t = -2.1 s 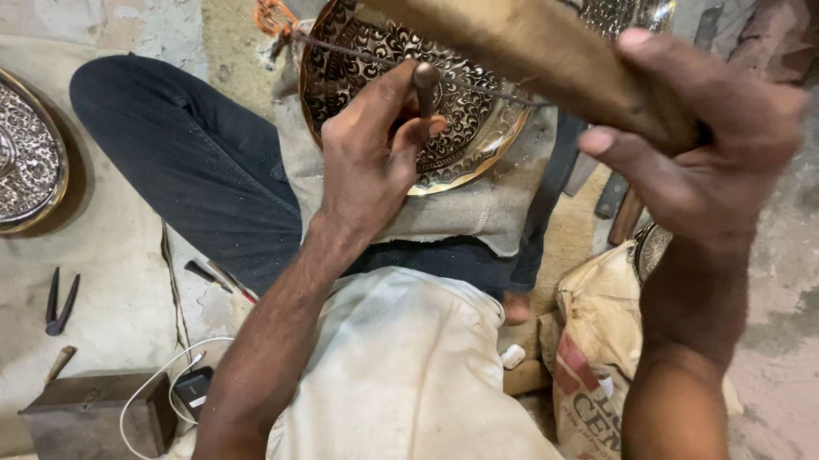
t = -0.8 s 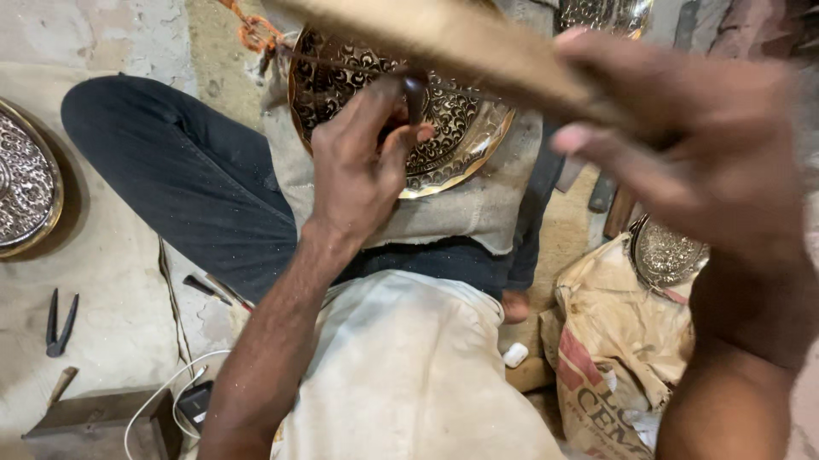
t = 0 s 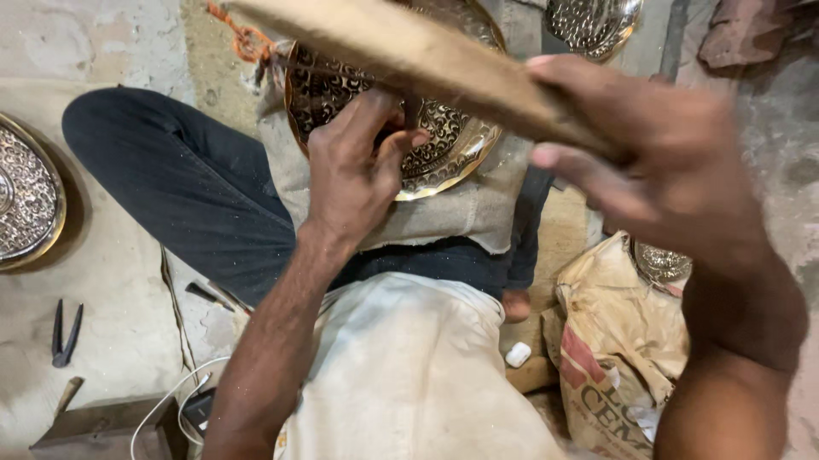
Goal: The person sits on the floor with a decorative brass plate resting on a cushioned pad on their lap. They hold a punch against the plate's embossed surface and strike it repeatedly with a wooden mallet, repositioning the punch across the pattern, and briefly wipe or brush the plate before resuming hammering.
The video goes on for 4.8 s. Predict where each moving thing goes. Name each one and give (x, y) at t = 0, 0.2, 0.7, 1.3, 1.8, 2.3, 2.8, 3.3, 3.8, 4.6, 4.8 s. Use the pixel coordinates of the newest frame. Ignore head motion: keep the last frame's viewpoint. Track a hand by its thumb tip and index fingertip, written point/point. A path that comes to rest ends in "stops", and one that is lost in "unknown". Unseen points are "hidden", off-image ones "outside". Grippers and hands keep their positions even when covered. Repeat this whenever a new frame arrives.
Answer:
wooden mallet stick: (429, 66) (569, 70) (615, 50) (455, 37) (462, 44) (468, 43) (752, 63) (672, 84) (589, 72) (546, 35) (508, 47)
metal punch: (412, 110) (415, 98) (417, 87) (425, 85) (424, 87) (429, 90) (228, 81) (263, 96) (462, 115) (461, 90) (459, 91)
embossed brass plate with scalloped rim: (399, 92) (399, 92) (399, 92) (399, 92) (399, 92) (399, 92) (399, 92) (422, 119) (429, 86) stops
left hand: (409, 126)/(411, 99) (406, 122)/(416, 67) (399, 121)/(418, 64) (416, 107)/(423, 75) (421, 100)/(436, 62) (402, 112)/(433, 62) (291, 114)/(264, 76) (305, 124)/(288, 86) (448, 146)/(466, 86) (434, 121)/(459, 66) (423, 117)/(456, 60)
right hand: (535, 155)/(545, 70) (579, 128)/(637, 35) (547, 151)/(556, 67) (556, 146)/(569, 107) (558, 142)/(581, 60) (562, 153)/(580, 72) (620, 146)/(681, 82) (566, 137)/(600, 116) (572, 173)/(639, 91) (569, 130)/(584, 59) (573, 132)/(591, 64)

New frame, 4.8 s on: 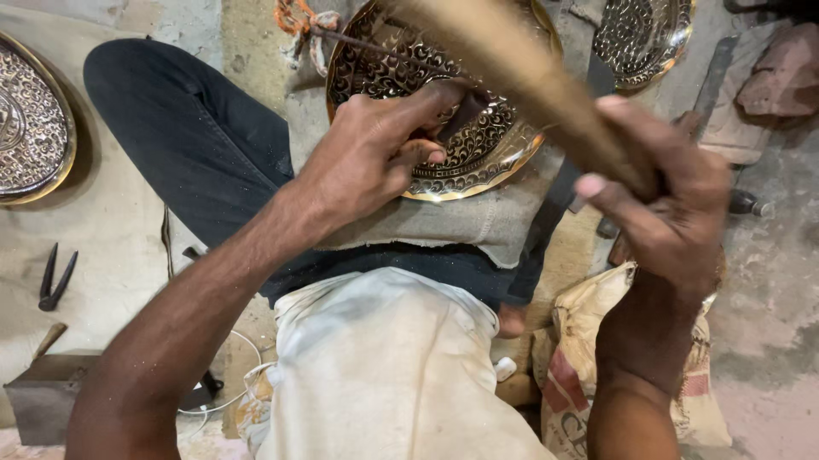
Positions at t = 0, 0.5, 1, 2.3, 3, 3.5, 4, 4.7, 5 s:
wooden mallet stick: (525, 77) (572, 83) (681, 89) (619, 93) (523, 116) (516, 112) (505, 116) (643, 123) (583, 132)
metal punch: (463, 115) (463, 117) (466, 118) (455, 131) (445, 140) (450, 143) (453, 152) (458, 151) (460, 150)
left hand: (420, 136)/(464, 81) (417, 139)/(461, 90) (429, 138)/(468, 90) (411, 146)/(465, 100) (403, 151)/(455, 112) (394, 161)/(458, 115) (420, 164)/(464, 128) (444, 176)/(462, 121) (447, 172)/(464, 130)
right hand: (580, 182)/(613, 113) (565, 165)/(615, 89) (623, 165)/(700, 98) (575, 203)/(622, 139) (569, 210)/(617, 151) (556, 216)/(590, 156) (549, 230)/(589, 161) (600, 213)/(641, 134) (606, 208)/(658, 133)

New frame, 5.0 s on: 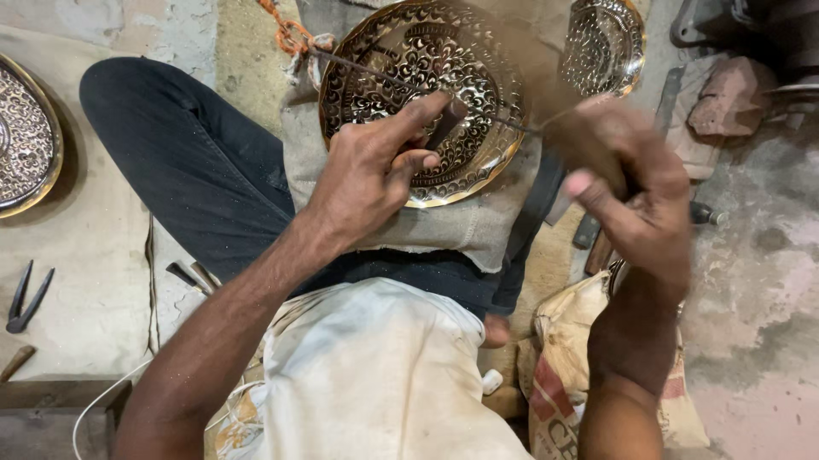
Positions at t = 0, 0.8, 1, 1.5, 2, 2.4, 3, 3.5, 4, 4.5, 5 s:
wooden mallet stick: (557, 102) (537, 97) (477, 96) (559, 72) (512, 70) (476, 94) (664, 89) (604, 86) (600, 63) (538, 52) (557, 57)
metal punch: (445, 125) (450, 131) (444, 137) (437, 125) (439, 125) (438, 130) (276, 85) (311, 147) (333, 103) (455, 113) (463, 105)
left hand: (433, 149)/(449, 104) (431, 159)/(446, 121) (434, 159)/(451, 120) (439, 149)/(433, 93) (427, 148)/(433, 102) (427, 149)/(435, 94) (323, 108)/(285, 67) (326, 185)/(299, 126) (370, 151)/(352, 73) (433, 139)/(465, 75) (445, 128)/(461, 85)
right hand: (581, 170)/(621, 100) (561, 180)/(595, 112) (565, 190)/(591, 125) (594, 152)/(631, 93) (569, 147)/(585, 84) (567, 175)/(573, 115) (631, 171)/(686, 97) (534, 204)/(564, 153) (534, 184)/(582, 131) (553, 185)/(625, 121) (555, 189)/(613, 119)

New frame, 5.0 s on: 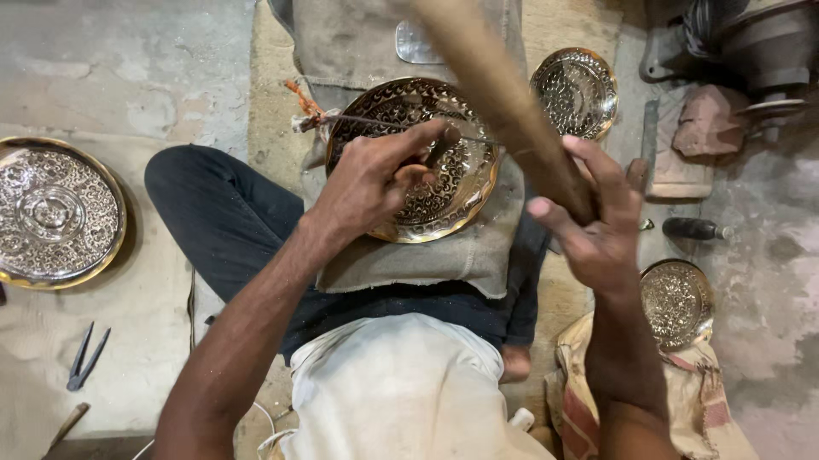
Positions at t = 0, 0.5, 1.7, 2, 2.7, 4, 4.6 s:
wooden mallet stick: (505, 102) (569, 105) (550, 104) (460, 131) (471, 127) (408, 137) (406, 120)
metal punch: (442, 147) (439, 156) (430, 149) (426, 151) (429, 149) (382, 173) (390, 159)
left hand: (429, 167)/(437, 132) (424, 175)/(438, 128) (407, 168)/(425, 123) (414, 165)/(428, 123) (408, 163)/(425, 138) (397, 178)/(380, 136) (392, 177)/(387, 142)
right hand: (525, 206)/(559, 144) (562, 178)/(616, 118) (529, 191)/(565, 135) (511, 194)/(537, 133) (531, 202)/(559, 146) (492, 164)/(478, 106) (476, 148)/(465, 103)

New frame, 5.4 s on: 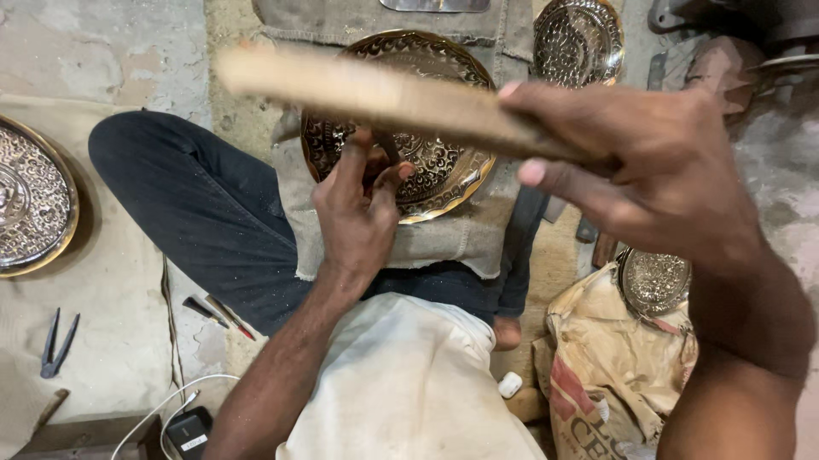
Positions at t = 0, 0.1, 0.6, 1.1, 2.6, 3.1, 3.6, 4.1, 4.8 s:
wooden mallet stick: (416, 105) (424, 69) (413, 114) (401, 106) (395, 104) (412, 90) (490, 86) (424, 122) (387, 91)
left hand: (387, 167)/(383, 121) (386, 169)/(382, 128) (387, 165)/(385, 113) (388, 165)/(384, 112) (382, 165)/(384, 110) (387, 164)/(391, 124) (384, 167)/(392, 113) (386, 171)/(399, 133) (379, 164)/(376, 135)
right hand: (521, 169)/(513, 95) (524, 168)/(510, 97) (512, 169)/(505, 89) (514, 154)/(509, 89) (503, 164)/(501, 92) (518, 164)/(513, 100) (536, 168)/(539, 92) (527, 188)/(521, 124) (493, 126)/(491, 61)

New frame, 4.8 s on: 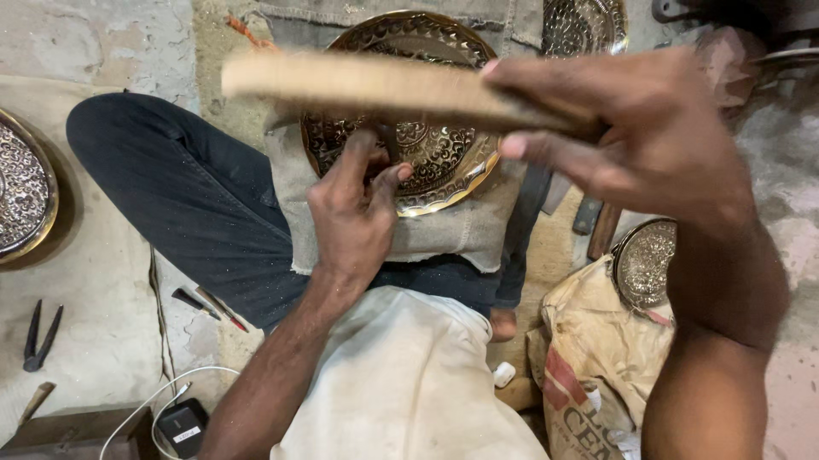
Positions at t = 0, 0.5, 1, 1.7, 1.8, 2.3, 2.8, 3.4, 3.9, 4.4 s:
wooden mallet stick: (403, 92) (406, 105) (416, 105) (430, 97) (425, 108) (479, 89) (475, 86) (594, 79) (682, 61) (609, 79)
metal punch: (389, 143) (393, 147) (395, 148) (398, 143) (400, 152) (410, 137) (443, 138) (445, 132) (442, 127) (438, 131)
left hand: (387, 164)/(385, 135) (395, 165)/(381, 114) (397, 163)/(384, 113) (393, 169)/(397, 123) (398, 172)/(396, 127) (412, 162)/(412, 104) (426, 154)/(442, 124) (420, 158)/(441, 116) (415, 151)/(438, 91) (419, 156)/(432, 100)
right hand: (516, 133)/(518, 63) (520, 156)/(512, 88) (524, 153)/(528, 80) (545, 174)/(548, 95) (543, 176)/(542, 106) (562, 196)/(593, 115) (579, 157)/(607, 102) (578, 162)/(599, 98) (620, 129)/(677, 47) (588, 146)/(632, 66)

